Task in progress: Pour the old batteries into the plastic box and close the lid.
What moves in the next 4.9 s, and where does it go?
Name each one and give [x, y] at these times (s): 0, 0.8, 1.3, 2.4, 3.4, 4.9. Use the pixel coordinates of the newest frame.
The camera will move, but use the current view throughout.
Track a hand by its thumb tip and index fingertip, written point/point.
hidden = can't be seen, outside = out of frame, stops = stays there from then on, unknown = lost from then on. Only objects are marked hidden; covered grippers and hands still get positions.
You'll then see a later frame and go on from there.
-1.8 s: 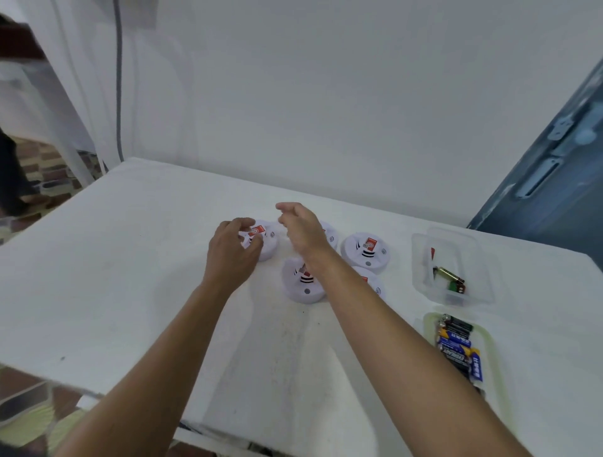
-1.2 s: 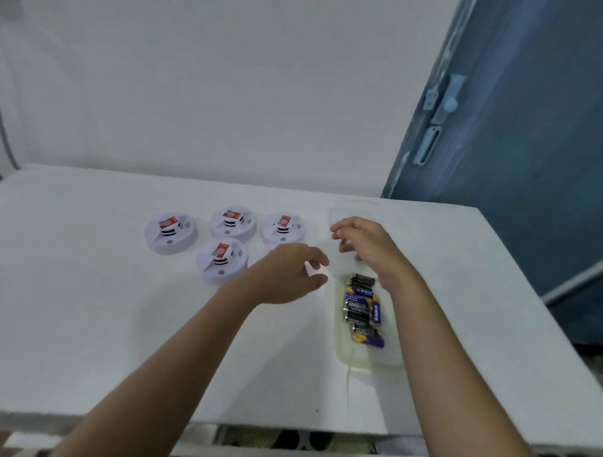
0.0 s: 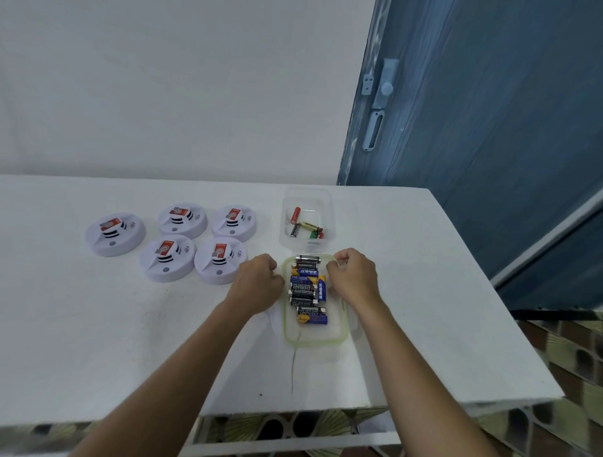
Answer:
clear lid with green rim: [315, 300] [317, 298] [303, 266] [268, 210] [284, 203] [309, 215]
clear plastic box: [307, 219] [307, 219] [307, 219] [312, 246] [308, 246] [306, 251]
bunch of black and blue batteries: [307, 289] [310, 286] [295, 254] [288, 231] [303, 240] [307, 247]
left hand: [274, 275]/[273, 273] [288, 258]/[293, 268] [272, 234]/[280, 246] [245, 211]/[233, 204] [262, 219]/[253, 206] [266, 244]/[287, 217]
right hand: [333, 261]/[334, 257] [335, 257]/[332, 254] [353, 220]/[348, 222] [324, 252]/[332, 236] [322, 252]/[328, 235] [337, 215]/[329, 205]

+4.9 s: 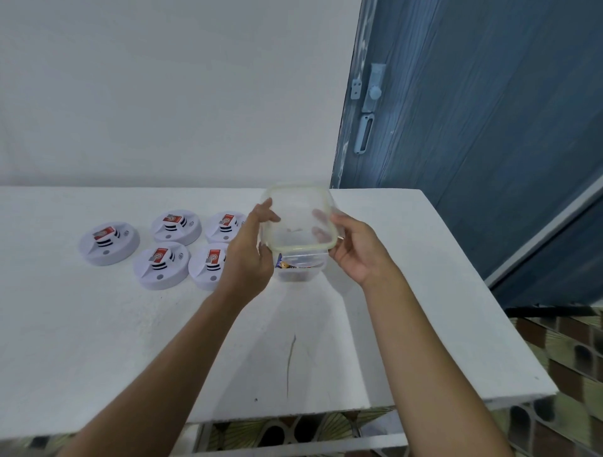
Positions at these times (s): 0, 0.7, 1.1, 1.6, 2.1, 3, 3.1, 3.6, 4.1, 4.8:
clear lid with green rim: [300, 219] [297, 235] [298, 239] [297, 239] [296, 238] [297, 238] [297, 238] [297, 240] [291, 240] [301, 236]
bunch of black and blue batteries: [295, 261] [295, 261] [295, 239] [296, 239] [297, 241] [298, 244] [297, 244] [296, 245] [290, 246] [303, 247]
left hand: [259, 248]/[278, 221] [278, 225]/[257, 226] [278, 226]/[253, 225] [272, 227]/[272, 239] [273, 226]/[273, 238] [306, 278]/[285, 230] [305, 276]/[285, 233] [298, 208]/[295, 204] [297, 205]/[289, 207] [217, 231]/[222, 231]
right hand: [328, 218]/[321, 209] [323, 228]/[325, 237] [317, 230]/[320, 236] [317, 230]/[334, 227] [320, 230]/[317, 242] [318, 231]/[317, 242] [317, 231]/[316, 243] [319, 226]/[313, 231] [315, 218]/[309, 233] [252, 227]/[236, 218]

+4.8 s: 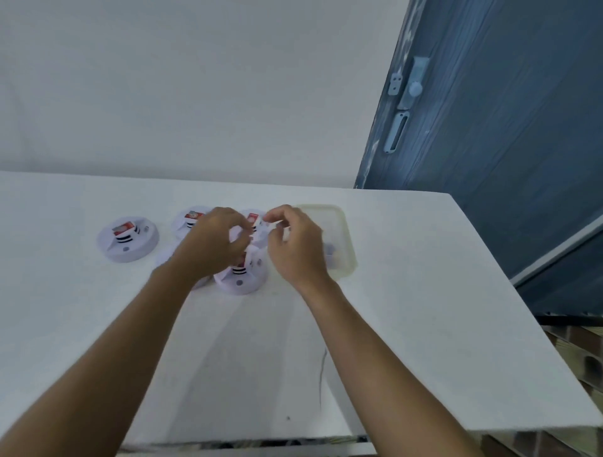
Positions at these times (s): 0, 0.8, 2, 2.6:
clear lid with green rim: [328, 239] [328, 239] [314, 237] [314, 236]
clear plastic box: [329, 252] [329, 252] [314, 250] [315, 249]
left hand: [244, 233]/[249, 233] [181, 236]/[170, 223] [216, 238]/[213, 219] [212, 233]/[206, 208]
right hand: [283, 231]/[267, 221] [235, 240]/[245, 220] [279, 226]/[293, 203] [276, 226]/[298, 202]

